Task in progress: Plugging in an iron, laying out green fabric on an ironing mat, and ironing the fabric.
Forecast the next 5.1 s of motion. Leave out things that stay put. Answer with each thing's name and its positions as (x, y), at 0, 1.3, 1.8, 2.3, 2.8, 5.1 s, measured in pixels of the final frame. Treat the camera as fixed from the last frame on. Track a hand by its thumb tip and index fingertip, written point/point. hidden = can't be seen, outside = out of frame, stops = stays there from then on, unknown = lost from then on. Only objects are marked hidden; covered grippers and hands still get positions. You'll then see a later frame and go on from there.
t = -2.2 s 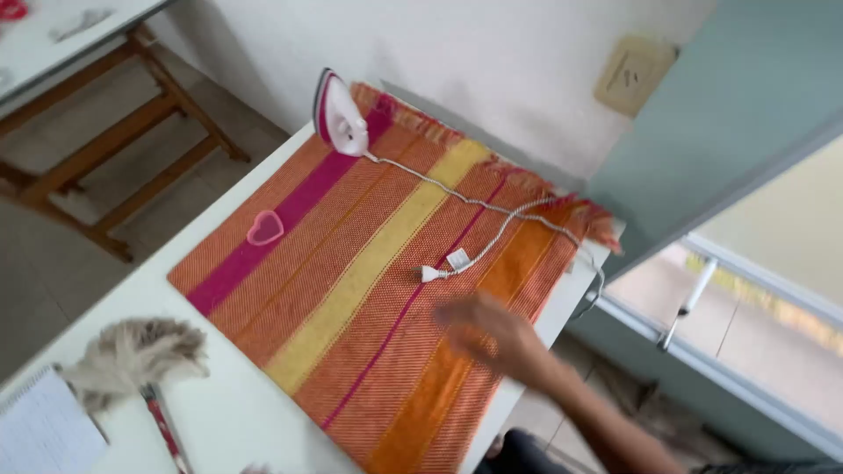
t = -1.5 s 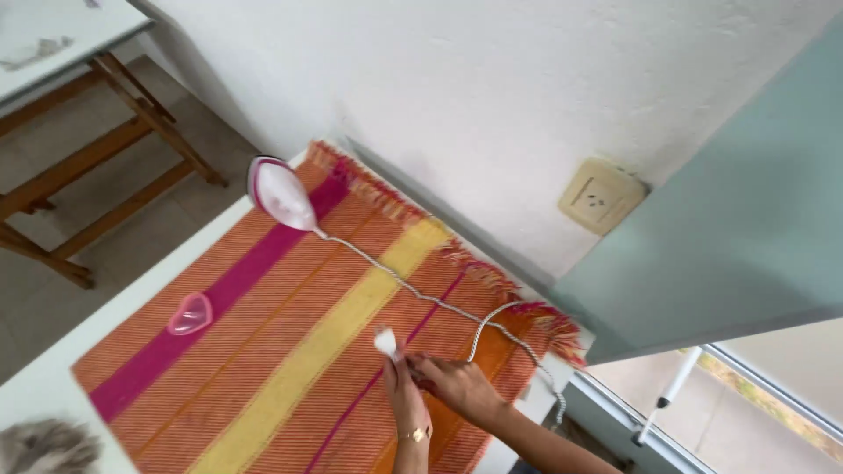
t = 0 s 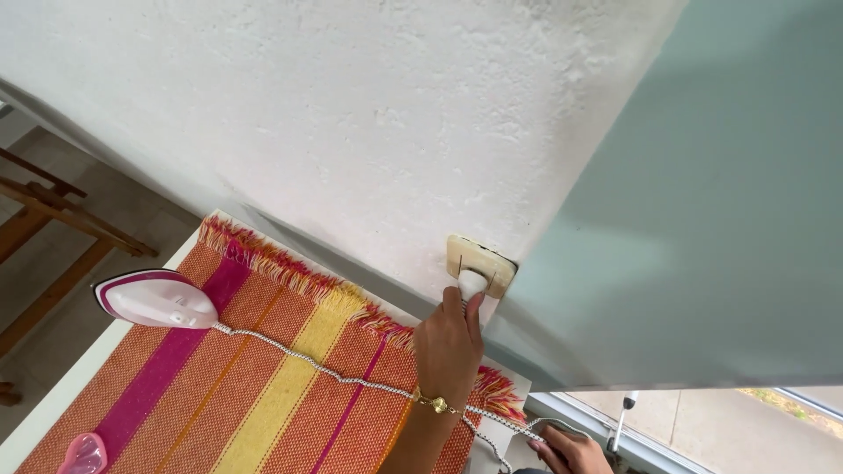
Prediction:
left hand: (479, 297)/(465, 301) (439, 385)/(440, 369) outside outside outside unknown

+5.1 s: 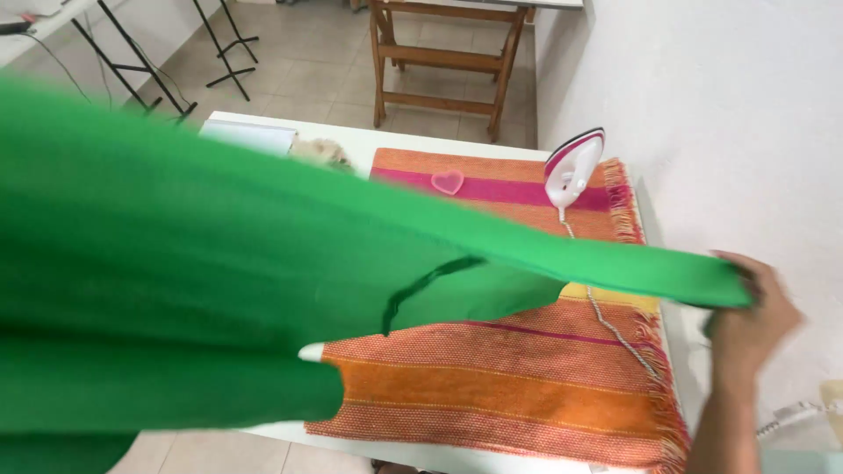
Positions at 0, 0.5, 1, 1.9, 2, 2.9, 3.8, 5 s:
large green fabric: (263, 276) (350, 293) (327, 304) (351, 319) (353, 309) (364, 303) (378, 280) (380, 277)
right hand: (730, 312)/(724, 255) (723, 208)/(700, 167) (591, 215)/(579, 202) (510, 260)/(516, 242) (478, 254)/(478, 235) (438, 218)/(436, 208) (409, 214)/(413, 211) (424, 220)/(421, 216)

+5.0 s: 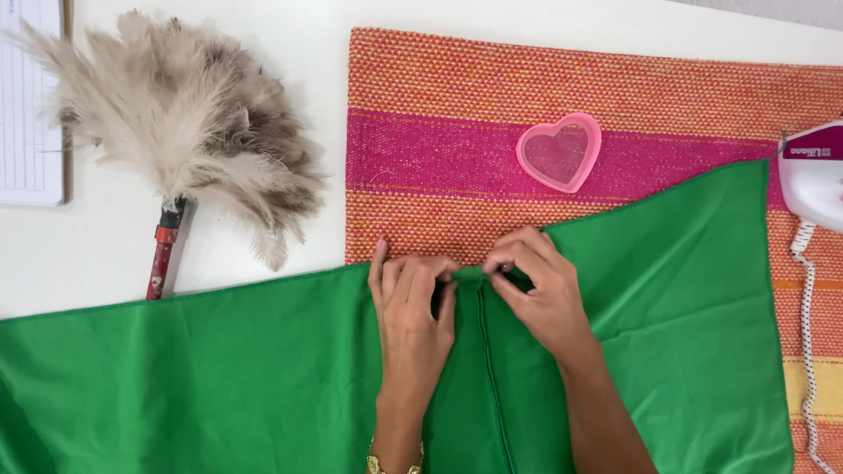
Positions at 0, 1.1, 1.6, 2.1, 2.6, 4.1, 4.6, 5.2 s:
large green fabric: (395, 369) (395, 363) (395, 364) (291, 412) (313, 388) outside outside outside
left hand: (446, 277)/(451, 273) (444, 267)/(452, 246) (475, 272)/(458, 241) (447, 281)/(440, 223) outside outside outside outside
right hand: (488, 268)/(488, 272) (474, 257)/(473, 219) (487, 236)/(504, 241) (493, 230)/(499, 217) (496, 214)/(499, 208) (140, 289)/(140, 281) outside outside

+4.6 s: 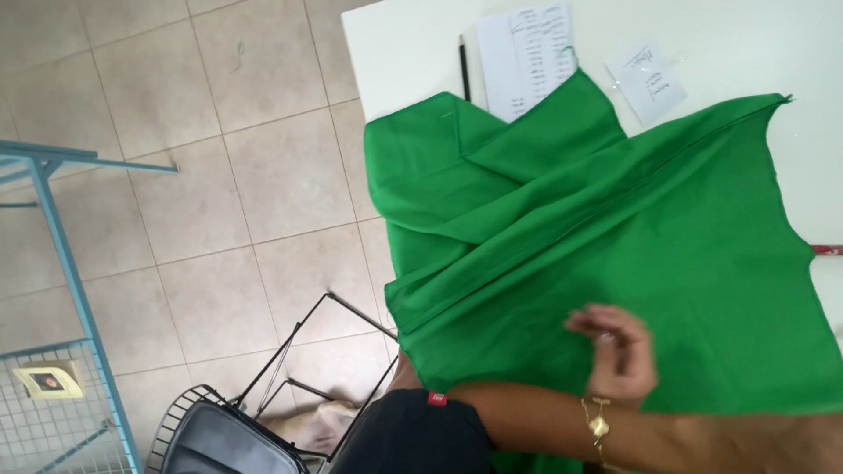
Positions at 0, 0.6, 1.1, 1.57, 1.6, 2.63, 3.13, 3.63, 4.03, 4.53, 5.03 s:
large green fabric: (619, 263) (619, 263) (626, 350) (624, 315) (629, 314) (633, 290) (634, 297) (577, 331) (556, 316) stops
feather duster with red handle: (827, 250) (827, 250) (827, 250) (827, 250) (827, 250) (827, 250) (827, 250) (827, 250) outside outside outside
left hand: (809, 375)/(796, 402) (408, 276)/(385, 261) (356, 236)/(344, 231) (405, 285)/(392, 272) (403, 284)/(395, 274) (390, 277)/(389, 283) (374, 270)/(386, 286) (362, 292)/(357, 278) unknown
right hand: (605, 326)/(601, 312) (528, 364)/(506, 350) (514, 364)/(499, 342) (513, 322)/(502, 304) (497, 311)/(485, 292) (484, 266)/(459, 251) (495, 272)/(473, 254) outside outside outside outside

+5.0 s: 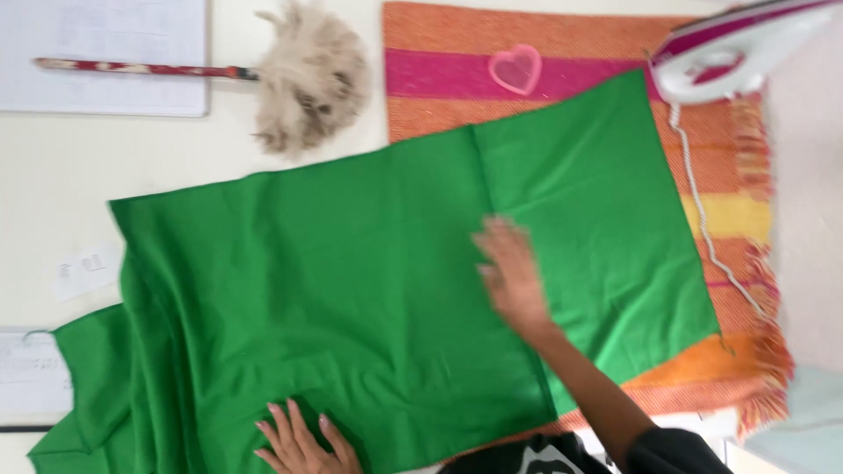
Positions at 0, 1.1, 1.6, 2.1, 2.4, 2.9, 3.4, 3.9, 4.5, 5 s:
large green fabric: (382, 296) (426, 290) (448, 300) (466, 326) (471, 360) (471, 360) (471, 360) (467, 347) stops
left hand: (318, 419)/(289, 406) (510, 429)/(501, 402) outside/(416, 458) outside (440, 434)/(457, 413) (507, 376)/(505, 344) (505, 374)/(506, 341) (521, 377)/(557, 354) (527, 390)/(559, 377) (487, 319)/(528, 299)
right hand: (487, 268)/(481, 239) (709, 338)/(723, 338) (712, 334)/(725, 335) (720, 343)/(738, 344) (621, 340)/(627, 328) (554, 335)/(537, 315) (560, 342)/(548, 324) (552, 374)/(558, 367) (559, 405)/(556, 401) (554, 414)/(556, 408)

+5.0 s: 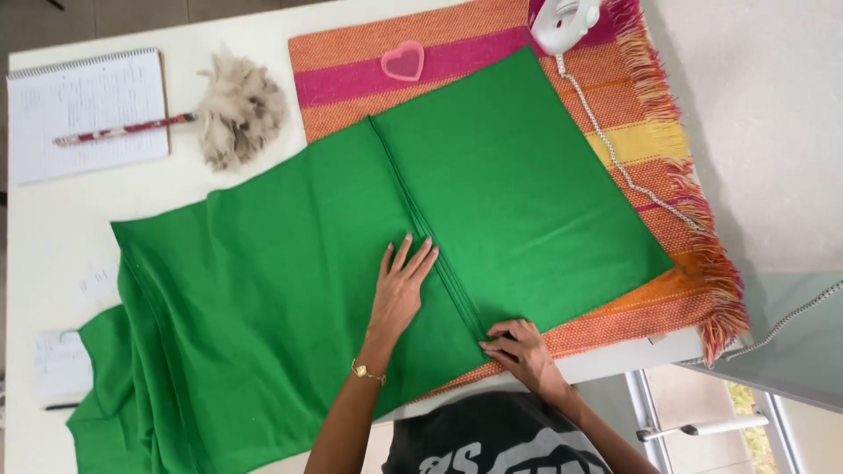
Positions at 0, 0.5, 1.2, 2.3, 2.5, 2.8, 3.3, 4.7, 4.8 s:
white and magenta iron: (564, 21) (564, 21) (564, 21) (564, 21) outside (620, 72) (620, 104) (617, 106) (620, 112)
large green fabric: (349, 276) (357, 252) (359, 261) stops
left hand: (409, 276)/(437, 250) (375, 187)/(395, 157) (409, 184)/(405, 151) (471, 336)/(452, 303) (473, 330)/(456, 296) (472, 328)/(456, 295) (471, 330)/(458, 297) (463, 329)/(453, 299) (463, 330)/(454, 298)
right hand: (486, 354)/(486, 348) (489, 354)/(492, 352) (487, 354)/(491, 350) (570, 47)/(586, 35) (577, 18)/(586, 5) (615, 25)/(614, 46) (624, 119)/(631, 52) (615, 125)/(633, 94) (614, 124)/(641, 102)

